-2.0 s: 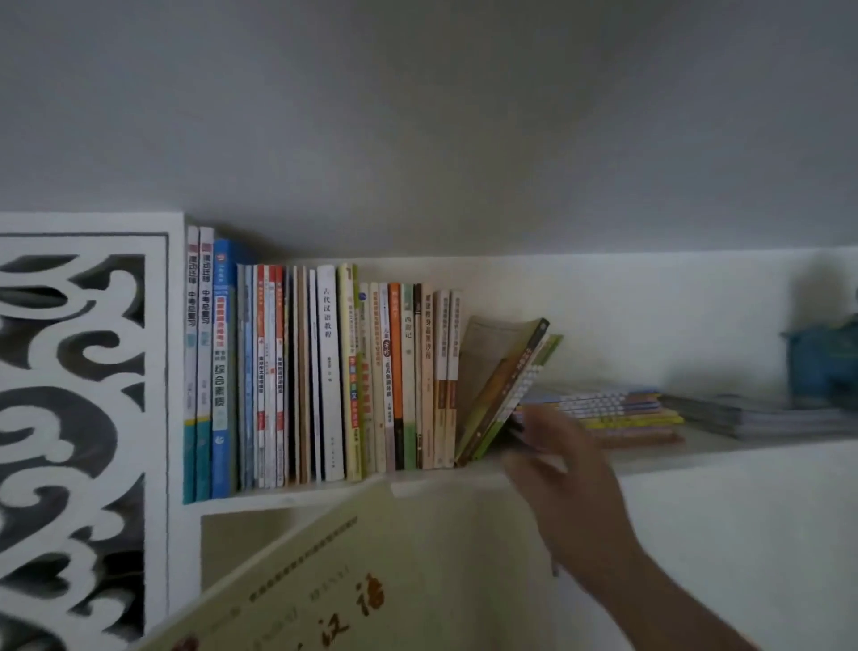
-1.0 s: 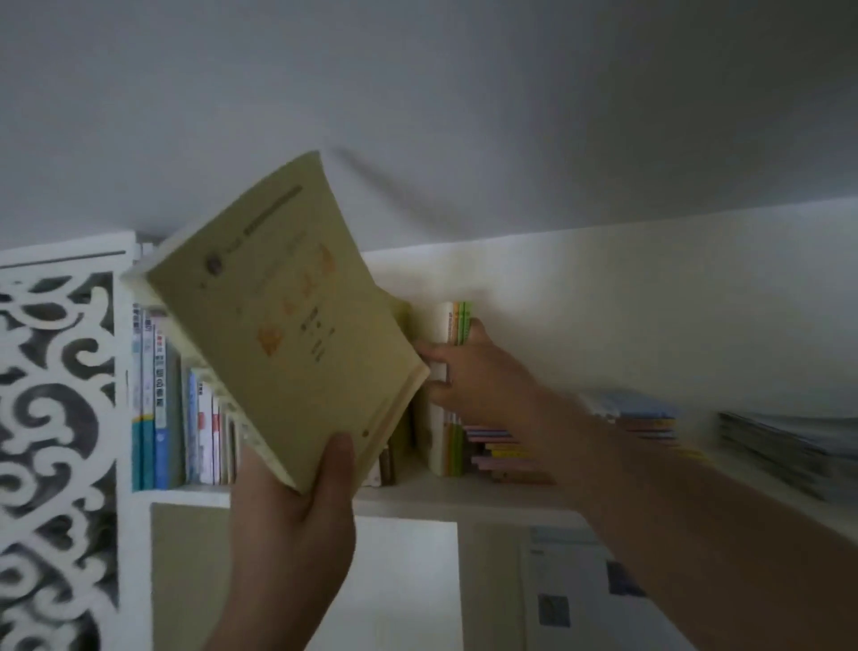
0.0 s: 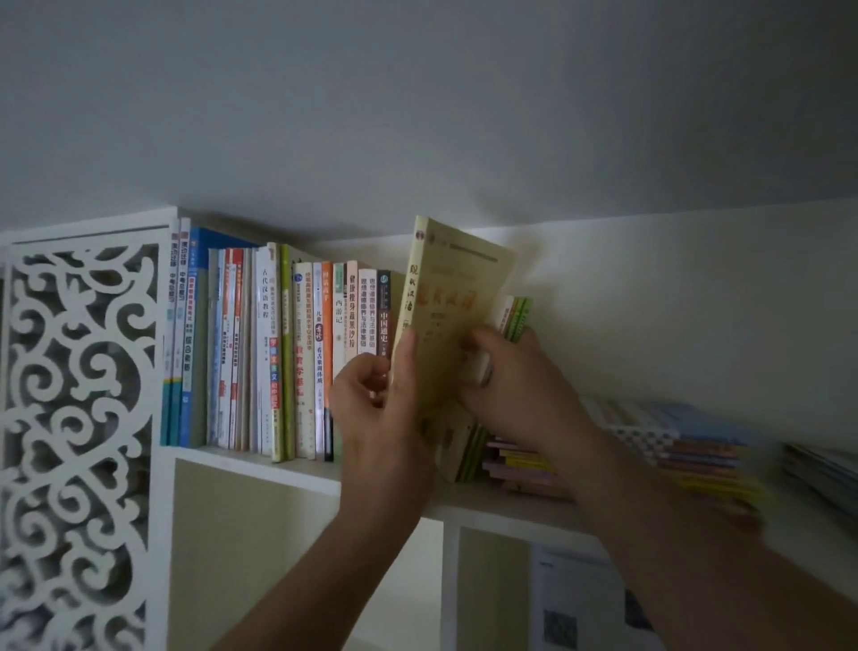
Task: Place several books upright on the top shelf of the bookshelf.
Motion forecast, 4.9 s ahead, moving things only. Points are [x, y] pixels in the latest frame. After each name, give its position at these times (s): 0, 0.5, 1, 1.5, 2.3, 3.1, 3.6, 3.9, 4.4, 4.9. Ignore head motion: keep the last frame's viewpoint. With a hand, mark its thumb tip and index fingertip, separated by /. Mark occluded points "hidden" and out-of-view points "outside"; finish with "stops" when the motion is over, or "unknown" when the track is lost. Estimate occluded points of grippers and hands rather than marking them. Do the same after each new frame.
pale yellow Chinese textbook: [445, 315] [417, 364] [393, 357] stops
bunch of thin green and orange books: [489, 389] [450, 383] [365, 345] [340, 345] [360, 402] stops
stack of thin pastel books: [643, 454] [643, 454] [643, 454] [643, 454] [647, 455] [534, 350] [477, 356] [465, 379] [473, 388] [466, 376]
thin tan-brown book: [478, 486] [478, 486] [478, 486] [478, 486] [669, 519] [549, 347] [468, 381] [431, 372] [450, 378] [459, 370]
thin red-spined book: [498, 500] [498, 500] [498, 500] [498, 500] [670, 527] [575, 364] [483, 377] [445, 370] [459, 370] [472, 371]
left hand: [434, 355]/[417, 361] [406, 411]/[400, 358] [400, 439]/[379, 387] [402, 463]/[382, 439] [648, 516]/[646, 390] [560, 358]/[495, 295] [496, 382]/[469, 324] [420, 302]/[438, 284] [535, 292]/[523, 317] [531, 290]/[500, 330]
right hand: [452, 382]/[458, 334] [419, 362]/[443, 317] [373, 376]/[389, 324] [371, 389]/[405, 390] [694, 399]/[711, 417] [581, 363]/[594, 346] [481, 493]/[499, 387] [451, 464]/[494, 371] [446, 454]/[486, 375] [441, 467]/[497, 359]

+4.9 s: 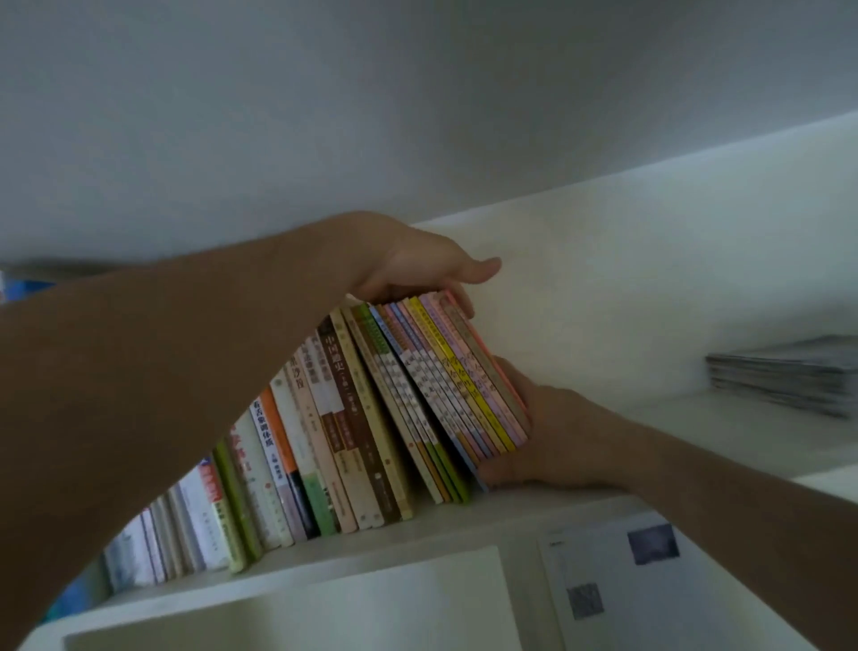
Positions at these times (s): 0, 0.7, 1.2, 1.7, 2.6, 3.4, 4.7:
stack of thin pastel books: [449, 378] [468, 401] [487, 430] [492, 444] [430, 364] hidden hidden
left hand: [504, 268]/[468, 321] [517, 291]/[459, 312] [513, 344]/[492, 314] [504, 335]/[489, 326] [536, 435]/[528, 399] outside outside
right hand: [469, 484]/[476, 352] [437, 456]/[485, 337] [485, 494]/[483, 379] [483, 442]/[483, 368] [543, 446]/[555, 446] outside outside

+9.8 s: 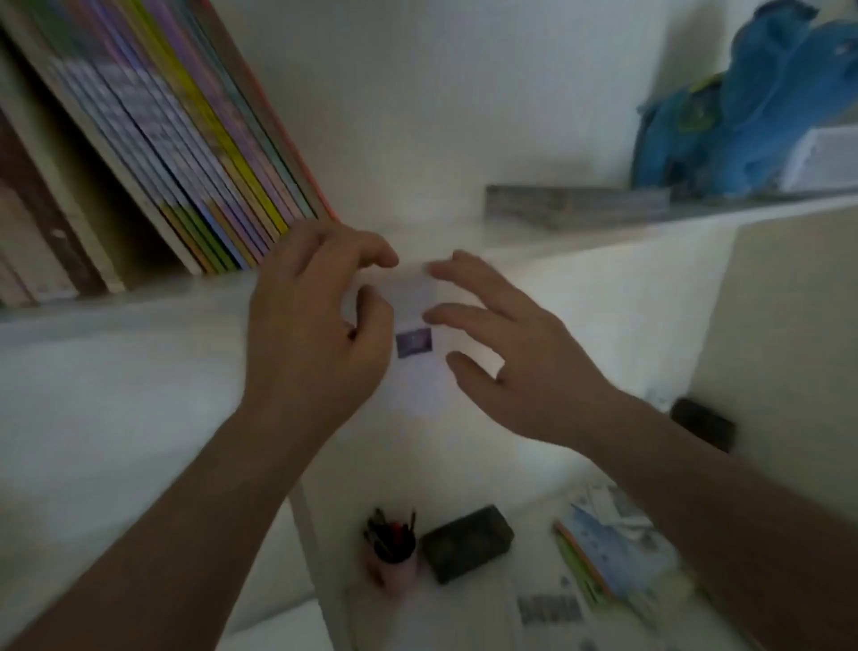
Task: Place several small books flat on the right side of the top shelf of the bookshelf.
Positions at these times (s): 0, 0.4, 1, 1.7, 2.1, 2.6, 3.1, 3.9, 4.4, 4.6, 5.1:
colorful phoenix picture book: hidden [645, 508] [642, 510] [608, 511] [630, 519] [663, 545] [695, 582] [684, 341] [583, 199] [586, 202] [561, 203]
dark monkey picture book: hidden [595, 516] [595, 516] [628, 575] [637, 607] [563, 546] [635, 602] [706, 435] [588, 186] [590, 189] [566, 191]
left hand: [366, 292]/[383, 264] [549, 644]/[564, 618] outside/[566, 650] [607, 543]/[546, 516] [609, 552]/[592, 538] [552, 524]/[550, 517] [605, 556]/[600, 555] [665, 441]/[647, 392] [608, 181]/[552, 155] [606, 184]/[565, 196] [613, 191]/[544, 219]
right hand: [455, 346]/[434, 309] [657, 616]/[642, 589] [640, 561]/[629, 523] [637, 521]/[626, 507] [641, 523]/[641, 509] [668, 521]/[661, 513] [629, 528]/[612, 530] [763, 444]/[764, 414] [664, 184]/[676, 185] [650, 183]/[651, 199] [668, 168]/[661, 180]

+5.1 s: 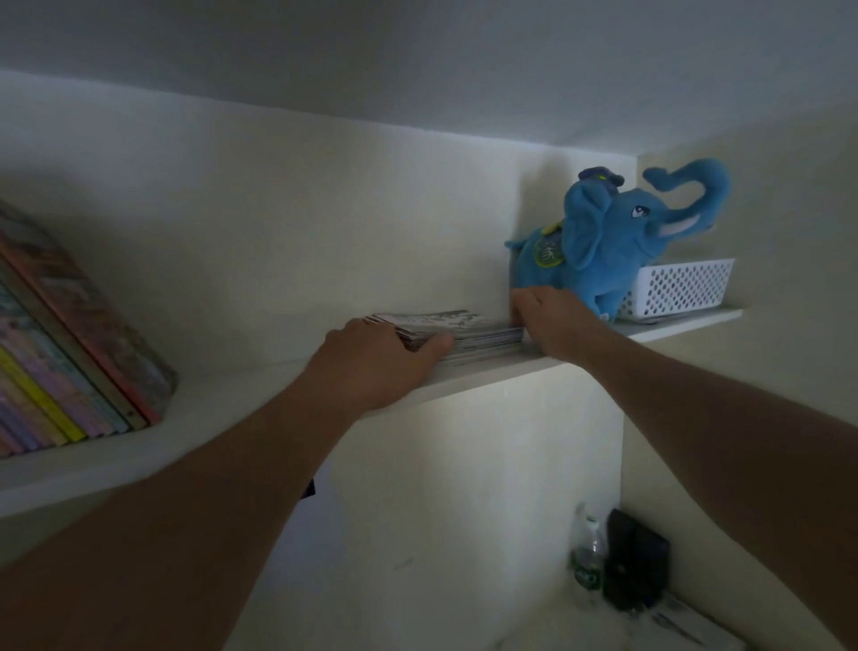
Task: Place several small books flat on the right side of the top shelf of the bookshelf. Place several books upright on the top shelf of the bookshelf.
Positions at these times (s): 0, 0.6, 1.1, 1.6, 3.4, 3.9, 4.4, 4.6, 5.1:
colorful phoenix picture book: [436, 326] [469, 332] [461, 331] hidden hidden hidden hidden hidden hidden
dark monkey picture book: [432, 318] [465, 326] [457, 324] hidden hidden hidden hidden hidden hidden
left hand: [448, 333]/[401, 352] [449, 321]/[392, 355] [442, 321]/[393, 354] outside outside unknown
right hand: [518, 300]/[518, 307] [492, 291]/[511, 330] [490, 293]/[517, 328] outside outside unknown

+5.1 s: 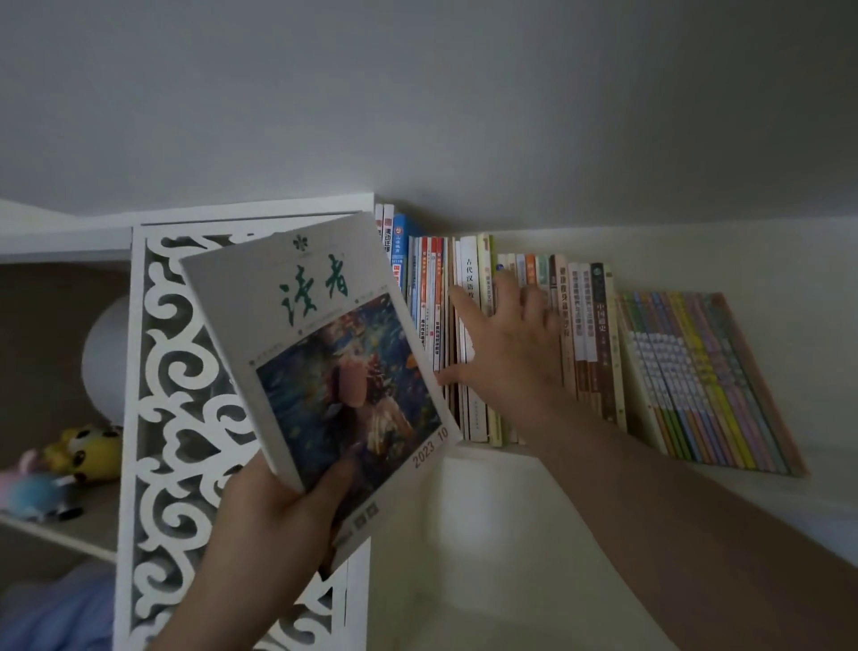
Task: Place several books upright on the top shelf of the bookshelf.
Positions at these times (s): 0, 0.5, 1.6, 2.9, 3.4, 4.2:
Duzhe magazine bundle with blue back cover: [326, 383] [358, 344] [388, 292] [463, 298] [450, 296] [464, 327]
bunch of white and green textbooks: [476, 336] [490, 337] [490, 326] [489, 326] [491, 316] [493, 328]
left hand: [348, 455]/[347, 472] [365, 413]/[365, 421] [394, 385]/[394, 406] [452, 414]/[430, 362] [451, 366]/[427, 295] [463, 333]/[458, 308]
right hand: [435, 378]/[462, 281] [463, 373]/[482, 286] [462, 348]/[469, 362] [468, 363]/[471, 355] [476, 367]/[487, 328] [481, 350]/[484, 343]

